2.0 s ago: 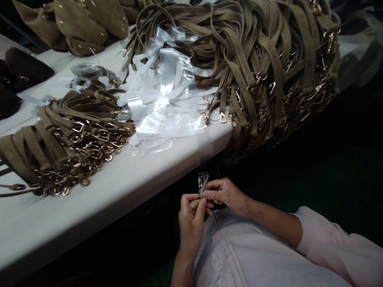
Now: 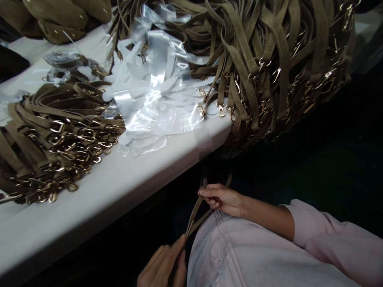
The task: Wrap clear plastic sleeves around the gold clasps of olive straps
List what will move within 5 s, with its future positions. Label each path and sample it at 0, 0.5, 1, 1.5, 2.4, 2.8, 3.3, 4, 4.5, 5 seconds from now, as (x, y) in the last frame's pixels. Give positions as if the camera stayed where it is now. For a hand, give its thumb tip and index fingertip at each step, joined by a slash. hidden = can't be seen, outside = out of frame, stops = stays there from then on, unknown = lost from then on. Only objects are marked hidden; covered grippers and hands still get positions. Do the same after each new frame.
olive strap with gold clasps: (194, 215) (197, 206) (195, 199) (197, 203) (196, 197) (199, 199) (197, 221) (198, 219) (199, 206) (198, 196)
small clear plastic sleeve: (203, 183) (198, 186) (194, 195) (197, 200) (196, 191) (198, 194) (196, 189) (195, 189) (198, 182) (199, 184)
left hand: (181, 253)/(186, 236) (197, 218)/(196, 212) (200, 207)/(199, 201) (201, 211)/(202, 202) (199, 205)/(197, 208) (202, 209)/(202, 207) (199, 204)/(199, 203) (197, 196)/(198, 202) (198, 194)/(200, 195) (202, 199)/(206, 196)
right hand: (200, 195)/(202, 196) (201, 187)/(197, 195) (200, 203)/(202, 197) (204, 208)/(199, 205) (203, 206)/(203, 211) (203, 205)/(203, 210) (206, 202)/(203, 207) (201, 193)/(202, 199) (204, 190)/(206, 195) (206, 193)/(204, 198)

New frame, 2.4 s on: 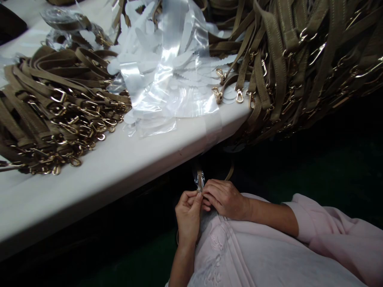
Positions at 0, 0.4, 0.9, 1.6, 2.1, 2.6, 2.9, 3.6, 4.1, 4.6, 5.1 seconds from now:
olive strap with gold clasps: (200, 185) (202, 187) (199, 208) (201, 206) (202, 194) (202, 185) (205, 182) (204, 181) (202, 186) (204, 203) (204, 207)
small clear plastic sleeve: (200, 179) (202, 182) (201, 178) (200, 177) (203, 171) (204, 172) (205, 171) (204, 175) (208, 174) (203, 179) (205, 179)
left hand: (202, 193)/(200, 196) (205, 197)/(205, 196) (203, 192)/(202, 191) (201, 185)/(202, 190) (203, 182)/(205, 184) (206, 188)/(210, 186) (207, 184)/(203, 177) (207, 184)/(205, 179) (206, 191)/(213, 192) (206, 184)/(206, 182) (205, 185)/(208, 190)
right hand: (207, 194)/(206, 199) (207, 194)/(206, 198) (210, 191)/(206, 195) (206, 182)/(206, 187) (209, 179)/(211, 184) (211, 182)/(208, 187) (212, 183)/(210, 187) (210, 181)/(209, 180) (213, 184)/(214, 190) (215, 186)/(211, 185) (211, 185)/(208, 185)

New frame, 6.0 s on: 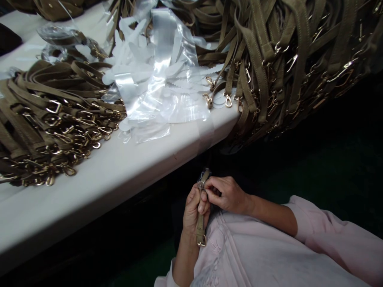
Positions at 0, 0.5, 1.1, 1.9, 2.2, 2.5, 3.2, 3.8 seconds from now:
olive strap with gold clasps: (202, 210) (204, 192) (202, 192) (211, 187) (219, 195) (216, 193) (210, 188) (203, 174)
small clear plastic sleeve: (203, 182) (204, 183) (208, 179) (211, 176) (219, 176) (221, 173) (215, 171) (208, 159)
left hand: (200, 189)/(202, 189) (206, 190)/(206, 192) (201, 200)/(204, 207) (215, 204)/(215, 200) (216, 216)/(215, 218) (212, 213)/(212, 215) (206, 206)/(209, 213) (202, 183)/(207, 192)
right hand: (209, 190)/(208, 192) (207, 190)/(209, 191) (215, 190)/(214, 193) (215, 186)/(217, 188) (223, 184)/(225, 187) (226, 178)/(226, 183) (219, 191)/(217, 198) (211, 174)/(206, 181)

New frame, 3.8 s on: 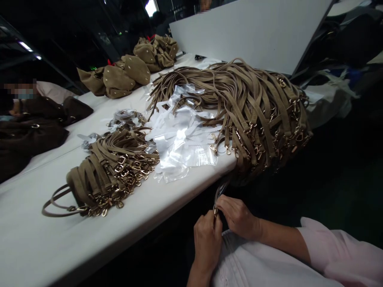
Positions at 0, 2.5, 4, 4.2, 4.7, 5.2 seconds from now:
olive strap with gold clasps: (216, 207) hidden hidden (198, 228) (212, 215) (217, 209)
small clear plastic sleeve: (218, 195) hidden hidden (200, 217) (212, 210) (216, 204)
right hand: (222, 207)/(219, 214) (191, 132)/(195, 120) (266, 205)/(259, 191) (209, 228)/(208, 221) (218, 214)/(219, 217) (222, 216)/(223, 219)

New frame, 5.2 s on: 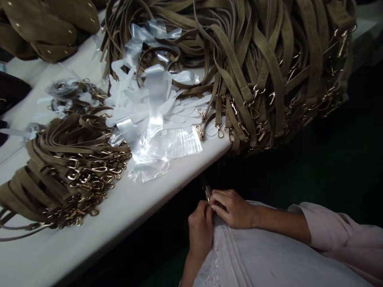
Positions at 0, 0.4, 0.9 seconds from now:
left hand: (210, 206)/(213, 209) (211, 201)/(205, 193) (211, 207)/(214, 210)
right hand: (214, 206)/(215, 209) (216, 202)/(217, 207) (216, 194)/(217, 197)

